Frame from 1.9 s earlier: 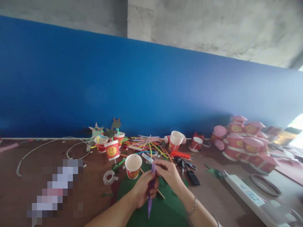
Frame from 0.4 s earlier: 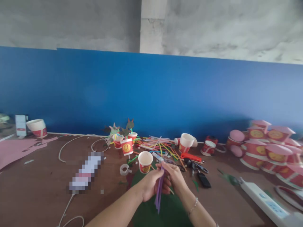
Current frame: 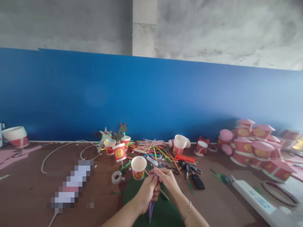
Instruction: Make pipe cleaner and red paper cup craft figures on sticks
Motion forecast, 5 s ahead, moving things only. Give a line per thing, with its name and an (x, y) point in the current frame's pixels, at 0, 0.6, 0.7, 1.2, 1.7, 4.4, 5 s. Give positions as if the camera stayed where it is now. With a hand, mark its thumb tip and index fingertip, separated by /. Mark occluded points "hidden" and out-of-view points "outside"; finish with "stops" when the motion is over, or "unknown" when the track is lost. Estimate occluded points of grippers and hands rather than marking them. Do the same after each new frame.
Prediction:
bundle of purple straws: (152, 197) (152, 193) (152, 193) (152, 192) (152, 193) hidden (145, 181)
clear tape roll: (117, 177) (117, 177) (117, 177) (117, 177) (117, 177) (131, 164) (155, 172)
right hand: (154, 167)/(151, 174) (156, 168)/(148, 173) (156, 168)/(149, 172) (155, 168)/(149, 169) (155, 168)/(147, 168) (132, 169)/(128, 166) (156, 170)/(158, 178)

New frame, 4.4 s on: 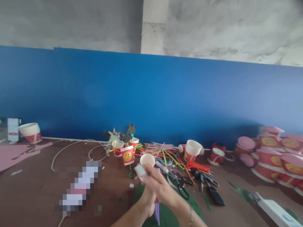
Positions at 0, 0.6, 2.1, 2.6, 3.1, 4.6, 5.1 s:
bundle of purple straws: hidden (155, 190) (151, 186) stops
clear tape roll: (141, 172) (166, 182) (159, 178) (158, 179) (158, 178) (158, 182) (157, 181)
right hand: (142, 177)/(137, 173) (166, 179)/(169, 188) (159, 179)/(159, 184) (159, 179)/(158, 184) (158, 176)/(157, 181) (157, 182)/(155, 182) (157, 180)/(156, 181)

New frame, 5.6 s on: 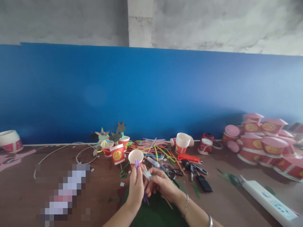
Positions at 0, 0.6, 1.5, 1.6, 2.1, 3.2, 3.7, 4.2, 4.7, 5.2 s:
bundle of purple straws: (142, 183) (142, 182) (143, 183) (142, 183) (143, 183) (143, 183) (143, 183) (142, 183) (140, 182) (141, 169)
clear tape roll: (148, 176) (149, 176) (148, 176) (148, 176) (149, 176) (149, 177) (149, 177) (148, 176) (146, 174) (156, 164)
left hand: (142, 166)/(145, 168) (143, 167)/(145, 170) (142, 167)/(145, 168) (142, 167)/(145, 168) (143, 168)/(146, 172) (143, 168)/(146, 171) (143, 168)/(146, 171) (142, 167)/(145, 168) (140, 163)/(143, 168) (148, 161)/(148, 161)
right hand: (148, 177)/(148, 177) (150, 180)/(148, 177) (149, 176)/(148, 176) (149, 177)/(148, 177) (152, 181)/(149, 176) (151, 179)/(149, 177) (151, 180)/(148, 177) (149, 180)/(148, 176) (148, 183)/(146, 175) (155, 167)/(156, 167)

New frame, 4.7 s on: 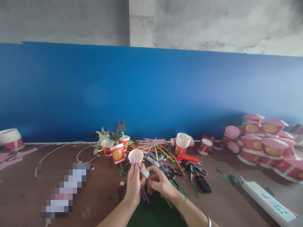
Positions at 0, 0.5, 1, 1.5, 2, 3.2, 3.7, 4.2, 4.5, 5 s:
bundle of purple straws: (140, 181) (140, 168) (142, 162) (144, 163) (139, 166) (146, 176) (145, 175) (145, 173) (145, 173) (147, 170)
clear tape roll: (145, 173) (155, 164) (157, 159) (156, 161) (151, 163) (158, 159) (161, 160) (157, 162) stops
left hand: (140, 162)/(143, 167) (147, 160)/(148, 161) (149, 155)/(148, 159) (150, 157)/(148, 162) (149, 152)/(146, 156) (154, 158)/(159, 165) (155, 157)/(156, 164) (154, 157)/(153, 167) (153, 158)/(152, 166) (152, 161)/(155, 160)
right hand: (147, 182)/(146, 174) (154, 167)/(156, 166) (156, 162)/(153, 159) (155, 161)/(158, 164) (152, 161)/(147, 154) (154, 151)/(156, 153) (157, 149)/(159, 156) (152, 155)/(156, 164) (151, 155)/(155, 164) (150, 154)/(158, 164)

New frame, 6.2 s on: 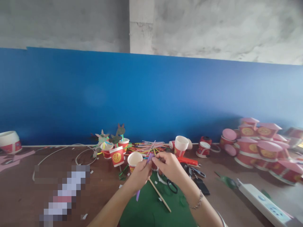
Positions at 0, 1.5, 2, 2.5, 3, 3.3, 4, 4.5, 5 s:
bundle of purple straws: (144, 177) (144, 185) (145, 192) (147, 189) (149, 191) (148, 195) (145, 189) (142, 182) (142, 178)
clear tape roll: (156, 165) (158, 168) (156, 172) (156, 172) (156, 169) (155, 168) (152, 162) (155, 162) (156, 163)
left hand: (155, 158)/(151, 169) (157, 172)/(154, 186) (163, 184)/(158, 201) (162, 186)/(161, 202) (166, 188)/(164, 207) (167, 190)/(162, 209) (161, 175)/(156, 188) (154, 161)/(153, 171) (153, 157)/(152, 167)
right hand: (154, 158)/(156, 167) (160, 175)/(150, 167) (155, 169)/(148, 165) (152, 169)/(149, 163) (151, 160)/(149, 161) (151, 159)/(149, 158) (152, 159)/(148, 155) (153, 158)/(150, 153) (154, 160)/(151, 156)

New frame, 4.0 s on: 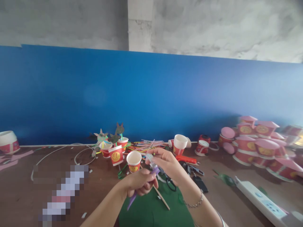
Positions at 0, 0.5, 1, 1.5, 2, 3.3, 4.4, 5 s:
bundle of purple straws: (143, 187) (141, 180) (141, 176) (141, 174) (140, 174) (141, 172) (142, 178) (143, 178)
left hand: (160, 173)/(155, 186) (153, 159)/(152, 169) (152, 156)/(151, 165) (151, 156)/(150, 164) (151, 155)/(151, 165) (151, 155)/(148, 163) (156, 166)/(152, 175) (158, 173)/(153, 181)
right hand: (150, 158)/(147, 153) (151, 157)/(149, 152) (152, 158)/(150, 155) (152, 160)/(150, 155) (153, 161)/(151, 154) (155, 169)/(150, 159) (162, 174)/(149, 156) (154, 164)/(148, 156)

